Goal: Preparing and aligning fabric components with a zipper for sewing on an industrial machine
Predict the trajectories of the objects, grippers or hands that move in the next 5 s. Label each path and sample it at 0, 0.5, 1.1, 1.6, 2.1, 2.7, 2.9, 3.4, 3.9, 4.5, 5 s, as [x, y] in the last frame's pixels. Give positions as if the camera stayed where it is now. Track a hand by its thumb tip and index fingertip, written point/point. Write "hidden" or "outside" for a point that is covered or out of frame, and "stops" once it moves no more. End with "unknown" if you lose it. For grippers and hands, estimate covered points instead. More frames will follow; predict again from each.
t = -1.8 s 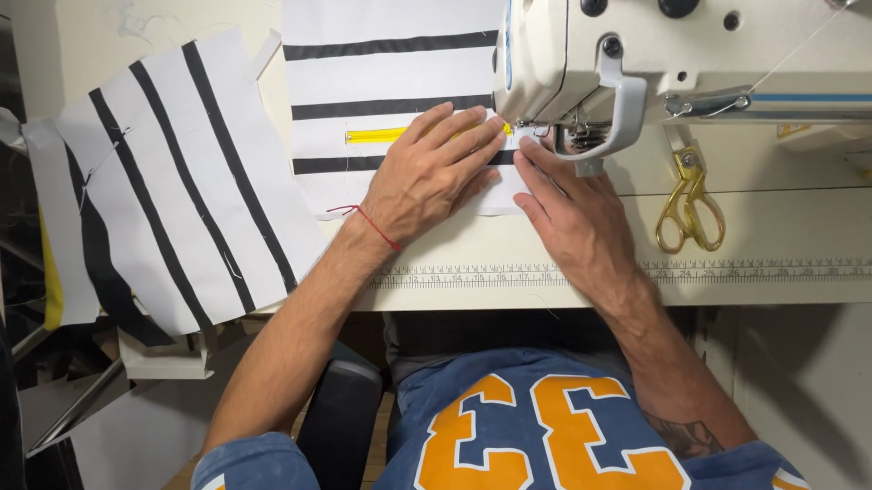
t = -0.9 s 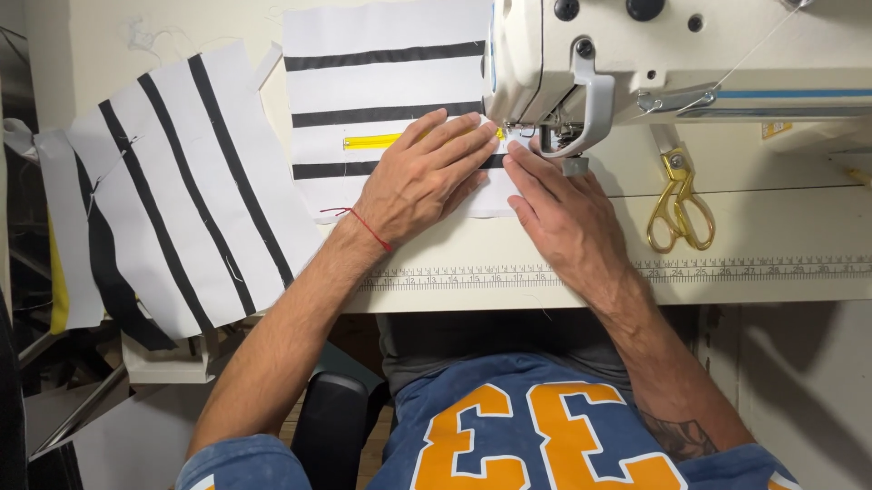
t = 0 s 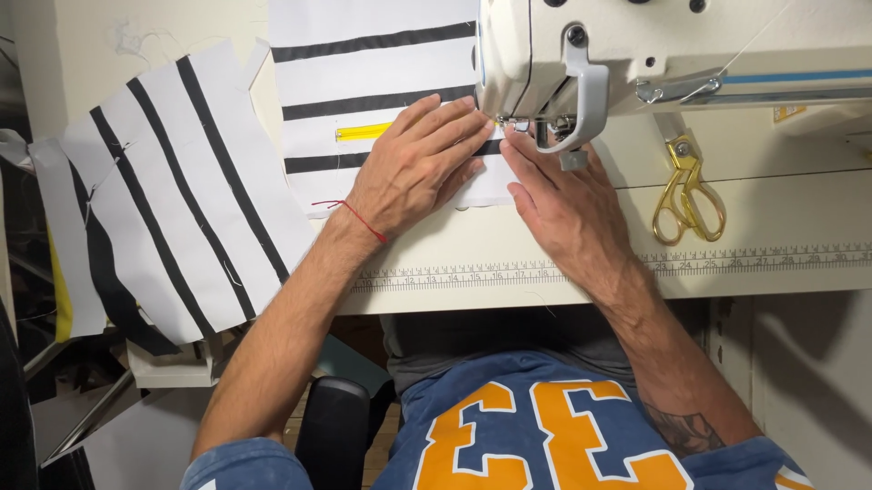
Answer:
striped fabric panel with yellow zipper: [417, 98] [416, 89] [412, 86] [409, 87] [416, 120] [477, 205] [476, 204] [470, 200] [471, 202] [469, 202] [468, 193]
left hand: [484, 159]/[492, 130] [484, 152]/[488, 120] [481, 147]/[477, 115] [466, 150]/[466, 110] [480, 187]/[459, 141] [492, 213]/[498, 162] [495, 199]/[494, 131] [488, 192]/[497, 131] [490, 183]/[500, 135] [508, 179]/[500, 133] [502, 180]/[498, 141]
right hand: [509, 182]/[503, 142] [514, 184]/[508, 135] [584, 133]/[593, 166] [540, 178]/[549, 151] [526, 171]/[556, 135] [517, 158]/[537, 122] [506, 202]/[504, 155] [510, 207]/[505, 159] [508, 208]/[502, 162] [508, 206]/[503, 160] [512, 209]/[512, 154]

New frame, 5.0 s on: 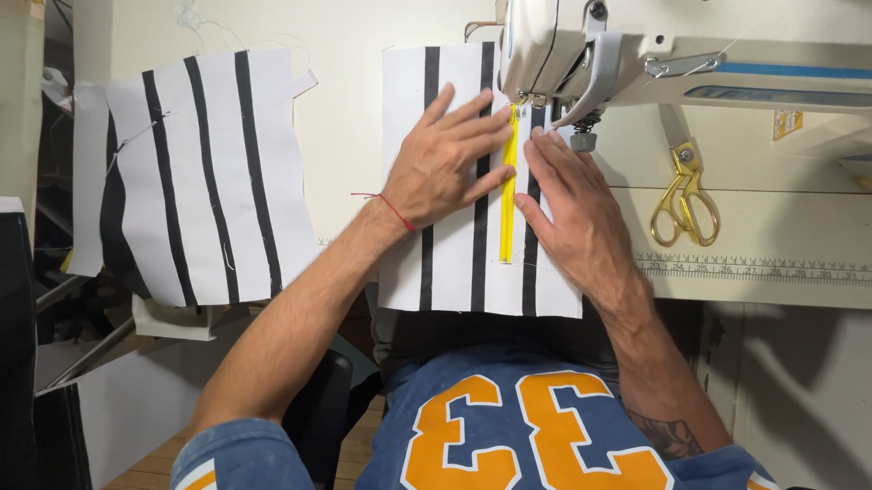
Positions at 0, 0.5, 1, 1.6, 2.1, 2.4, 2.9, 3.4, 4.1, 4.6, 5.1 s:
left hand: [514, 171]/[515, 134] [519, 215]/[520, 169] [508, 257]/[513, 213] [497, 270]/[510, 257] [514, 280]/[528, 218] [513, 329]/[527, 273] [508, 229]/[520, 172] [505, 224]/[519, 173] [507, 240]/[529, 175] [505, 240]/[527, 171] [503, 229]/[527, 164]
right hand: [521, 199]/[526, 146] [505, 220]/[519, 163] [490, 293]/[539, 189] [500, 291]/[509, 231] [521, 291]/[513, 254] [517, 243]/[507, 199] [510, 267]/[502, 224] [511, 270]/[504, 225] [512, 267]/[505, 224] [510, 262]/[505, 218] [508, 255]/[507, 211]

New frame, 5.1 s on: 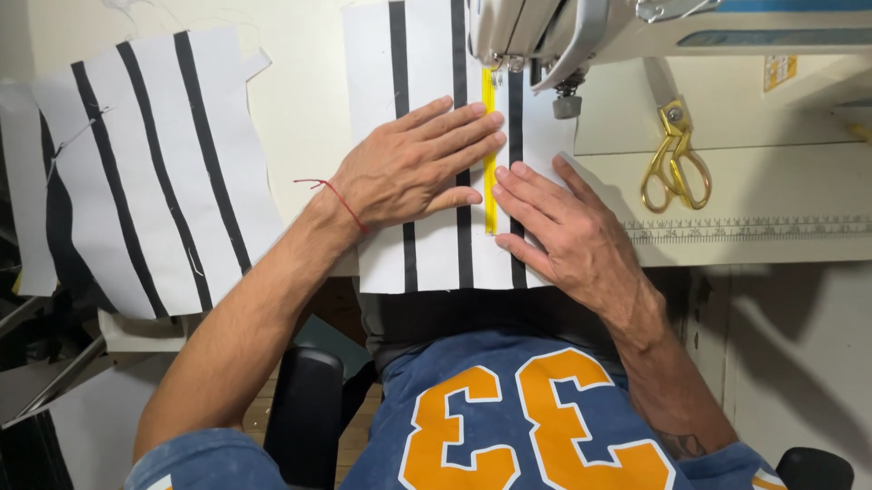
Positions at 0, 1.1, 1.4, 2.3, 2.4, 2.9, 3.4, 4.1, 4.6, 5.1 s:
striped fabric panel with yellow zipper: [463, 143] [464, 117] [459, 117] [460, 108] [460, 107] [461, 94] [460, 91] [460, 86] [461, 78] [461, 66]
left hand: [486, 206]/[507, 135] [485, 182]/[507, 114] [483, 201]/[503, 134] [483, 192]/[505, 123] [484, 192]/[504, 118] [485, 178]/[501, 117] [482, 196]/[493, 126] [482, 195]/[502, 133] [484, 177]/[501, 119] [483, 155]/[501, 99]
right hand: [494, 234]/[489, 187] [498, 212]/[495, 161] [499, 223]/[493, 173] [501, 212]/[497, 163] [500, 209]/[497, 159] [500, 200]/[495, 150] [498, 219]/[496, 176] [500, 215]/[496, 174] [502, 201]/[497, 159] [503, 184]/[497, 139]

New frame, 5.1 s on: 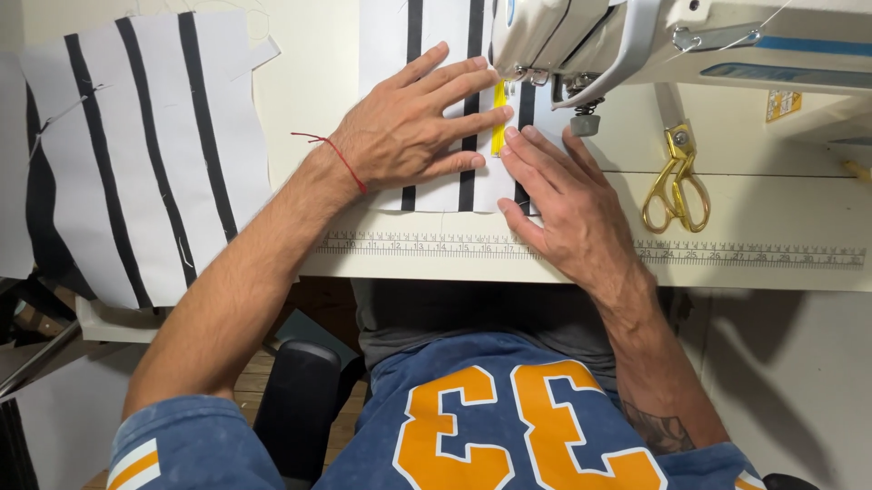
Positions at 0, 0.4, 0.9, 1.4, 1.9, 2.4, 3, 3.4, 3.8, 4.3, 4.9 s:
striped fabric panel with yellow zipper: [471, 75] [471, 78] [471, 74] [469, 74] [470, 63] [468, 52] [470, 49] [468, 45] [470, 33] [470, 18] [466, 13]
left hand: [488, 165]/[508, 111] [493, 164]/[501, 115] [487, 181]/[493, 148] [482, 184]/[497, 155] [478, 176]/[502, 138] [479, 155]/[501, 118] [477, 157]/[493, 122] [478, 152]/[493, 118] [479, 139]/[496, 104] [481, 127]/[497, 91] [480, 120]/[488, 91]
right hand: [505, 195]/[503, 151] [503, 203]/[505, 166] [502, 204]/[504, 165] [504, 199]/[504, 161] [504, 191]/[505, 150] [499, 183]/[507, 131] [501, 190]/[508, 137] [499, 187]/[508, 133] [498, 188]/[511, 119] [537, 134]/[543, 103] [606, 130]/[601, 147]

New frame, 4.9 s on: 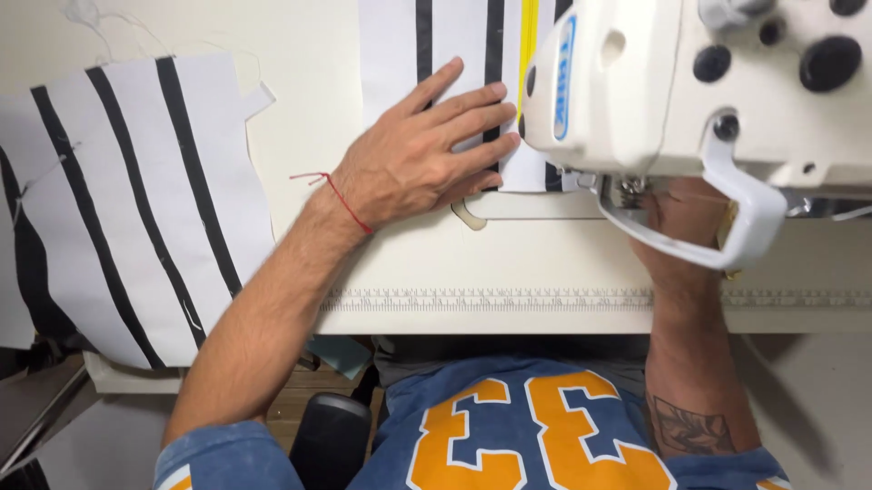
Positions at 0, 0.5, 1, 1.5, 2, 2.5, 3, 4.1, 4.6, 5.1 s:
striped fabric panel with yellow zipper: [488, 57] [497, 58] [431, 168] [441, 200] [438, 205] [440, 203] [440, 193] [425, 195] [447, 230] [372, 281]
gold-handled scissors: [728, 231] [728, 231] [728, 231] [728, 231] [728, 231] [728, 231] [728, 231] [710, 224] [728, 228] [603, 303]
left hand: [503, 174]/[512, 142] [507, 180]/[502, 129] [531, 268]/[530, 178] [529, 234]/[533, 157] [525, 236]/[533, 153] [522, 233]/[533, 153] [522, 229]/[530, 150] [409, 141]/[384, 40] [409, 192]/[366, 115] [336, 261]/[318, 186]
right hand: [641, 175]/[633, 188] [556, 196]/[569, 177] [575, 165]/[605, 114] [566, 185]/[592, 161] [844, 265]/outside [843, 265]/outside [844, 261]/outside [683, 262]/[733, 228] [710, 265]/[794, 223] [599, 350]/[607, 279]

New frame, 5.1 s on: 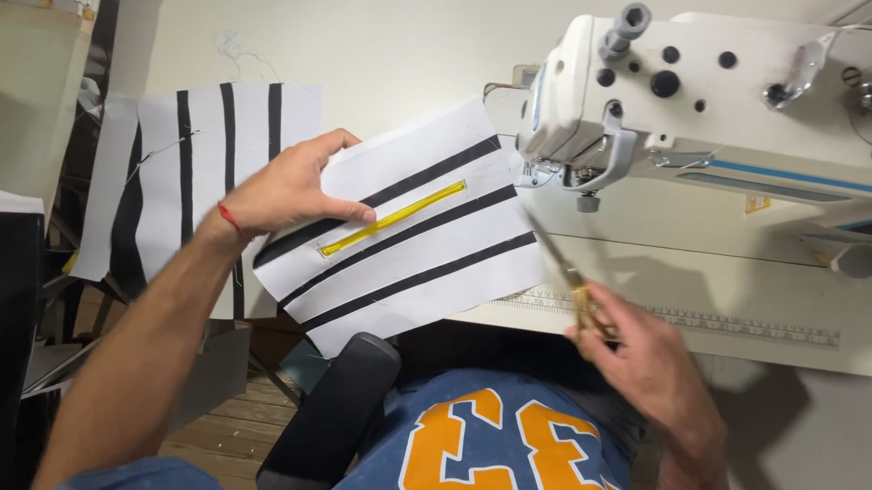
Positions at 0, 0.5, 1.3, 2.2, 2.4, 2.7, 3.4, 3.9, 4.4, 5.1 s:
striped fabric panel with yellow zipper: [402, 234] [398, 230] [392, 224] [393, 239] [393, 243] [395, 243] [419, 236] [415, 256] [391, 245] [341, 282]
gold-handled scissors: [578, 289] [506, 242] [513, 262] [515, 227] [503, 215] [525, 242] [681, 251] stops
left hand: [377, 218]/[373, 168] [376, 218]/[372, 172] [387, 206]/[371, 132] [471, 152]/[461, 161] [475, 158]/[462, 166] [405, 90]/[423, 100] [331, 325]/[307, 355] [330, 320]/[318, 340] [303, 310]/[286, 280] [255, 318]/[226, 303]
right hand: [575, 339]/[585, 282] [504, 293]/[521, 257] [515, 303]/[516, 269] [523, 269]/[537, 243] [510, 258]/[524, 229] [542, 293]/[547, 252] [533, 281]/[524, 246] [515, 279]/[533, 255] [451, 325]/[472, 282] [474, 229]/[474, 196]

